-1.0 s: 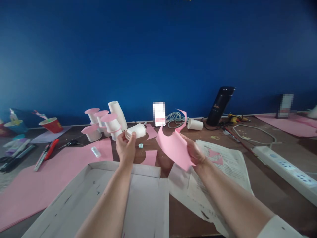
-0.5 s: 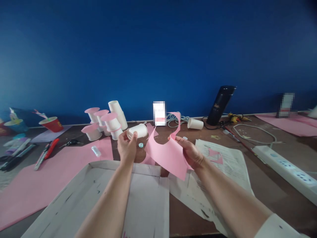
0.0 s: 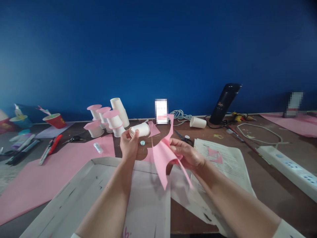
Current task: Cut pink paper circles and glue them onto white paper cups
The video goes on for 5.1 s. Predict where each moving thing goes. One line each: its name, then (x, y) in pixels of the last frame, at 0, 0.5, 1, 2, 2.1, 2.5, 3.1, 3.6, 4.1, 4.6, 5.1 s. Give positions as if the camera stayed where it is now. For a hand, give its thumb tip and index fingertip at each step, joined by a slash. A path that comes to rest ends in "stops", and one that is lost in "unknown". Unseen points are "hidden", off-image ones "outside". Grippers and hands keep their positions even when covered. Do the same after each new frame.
white paper cup: (140, 130) (142, 131) (143, 131) (144, 132) (146, 132) (152, 136) (156, 139) (157, 139) (158, 142) stops
small pink paper piece: (149, 156) (149, 156) (152, 155) (159, 143) (170, 133) (189, 125) (185, 133) (184, 133) (188, 132) stops
left hand: (137, 130)/(133, 130) (138, 131)/(134, 131) (139, 131)/(135, 131) (142, 131)/(137, 131) (144, 132)/(137, 130) (153, 138)/(146, 130) (157, 141)/(151, 132) (158, 140)/(152, 130) (160, 142)/(155, 133) (159, 140)/(153, 132) (148, 137)/(145, 136)
right hand: (171, 147)/(165, 147) outside (160, 153)/(154, 151) (165, 144)/(164, 144) (176, 135)/(175, 136) (193, 129)/(191, 129) (190, 131)/(189, 130) (188, 134)/(187, 132) (177, 135)/(174, 132) (168, 136)/(167, 132) (168, 137)/(167, 134)

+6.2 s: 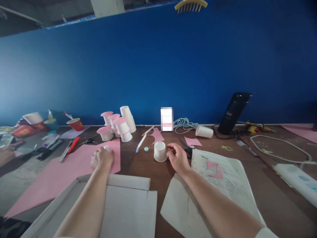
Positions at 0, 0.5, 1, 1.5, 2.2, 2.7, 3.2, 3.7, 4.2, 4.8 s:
glue stick: (106, 148) (114, 141) (115, 139) (138, 131) stops
left hand: (113, 150)/(104, 150) (113, 145)/(114, 143) (118, 144)/(118, 143) (135, 139)/(135, 137) (111, 158)/(107, 159) unknown

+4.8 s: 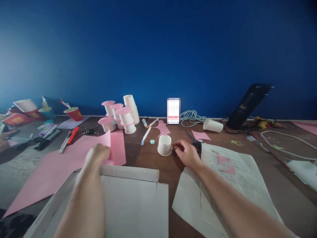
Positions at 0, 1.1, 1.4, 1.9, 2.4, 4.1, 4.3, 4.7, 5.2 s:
white paper cup: (165, 145) (165, 145) (165, 145) (166, 144) (168, 143) (176, 138) (179, 136) (184, 135) (180, 137)
large pink paper sheet: (64, 163) (72, 161) (69, 163) (72, 161) (70, 161) hidden (125, 147) (140, 147) (142, 153)
left hand: (109, 153)/(109, 156) (105, 136)/(110, 133) (118, 139)/(118, 138) (127, 153)/(124, 154) (127, 153)/(126, 153) unknown
right hand: (176, 147)/(173, 146) (164, 149)/(173, 131) (161, 152)/(167, 134) (164, 150)/(167, 136) (166, 148)/(170, 136) (172, 141)/(178, 132) (175, 139)/(182, 130) (179, 138)/(188, 127) (176, 141)/(182, 129)

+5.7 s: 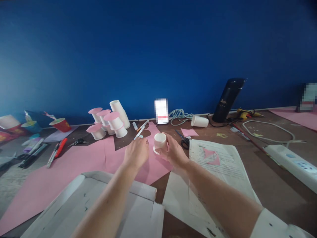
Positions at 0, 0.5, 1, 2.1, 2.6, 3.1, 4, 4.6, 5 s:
white paper cup: (160, 143) (160, 146) (160, 146) (160, 146) (160, 146) (160, 146) (161, 145) (169, 151) (165, 150)
white marker pen: (139, 133) (139, 133) (139, 131) (137, 132) (136, 124) (168, 134) (183, 136) (185, 135) (181, 137)
left hand: (146, 144)/(147, 145) (130, 138)/(131, 137) (136, 138)/(136, 137) (134, 138)/(135, 139) (133, 131)/(133, 131) (156, 140)/(157, 138) (164, 151)/(162, 135) (171, 157)/(169, 141) (167, 155)/(165, 141)
right hand: (157, 149)/(161, 134) (166, 139)/(167, 131) (168, 137)/(167, 134) (167, 138)/(165, 137) (168, 137)/(168, 134) (172, 131)/(167, 130) (182, 127)/(182, 138) (183, 126)/(184, 137) (178, 130)/(181, 139)

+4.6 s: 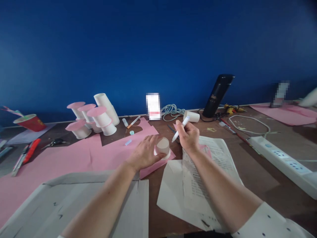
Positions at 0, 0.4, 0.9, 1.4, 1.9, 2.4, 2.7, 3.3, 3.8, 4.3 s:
white marker pen: (180, 130) (177, 131) (172, 135) (171, 133) (171, 134) (172, 134) (172, 134) (173, 134) (173, 133) (172, 130)
left hand: (165, 153)/(163, 137) (161, 151)/(159, 136) (163, 146)/(159, 136) (166, 150)/(160, 138) (165, 150)/(161, 138) (166, 151)/(161, 138) (165, 151)/(161, 138) stops
right hand: (178, 121)/(178, 132) (173, 124)/(175, 134) (166, 131)/(174, 140) (165, 133)/(172, 141) (166, 134)/(172, 142) (167, 134)/(171, 142) (167, 134)/(172, 141) (168, 131)/(172, 139) (168, 130)/(171, 137) (166, 129)/(169, 137)

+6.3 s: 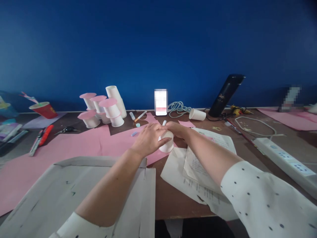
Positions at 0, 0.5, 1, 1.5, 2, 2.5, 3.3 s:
white marker pen: (164, 124) (160, 123) (159, 123) (196, 129) (179, 153) (169, 157) (173, 154)
right hand: (159, 132)/(164, 133) (161, 135)/(163, 133) (158, 133)/(162, 130) (194, 119)/(188, 128) (169, 151)/(168, 155) (162, 155)/(161, 152) (166, 152)/(166, 155)

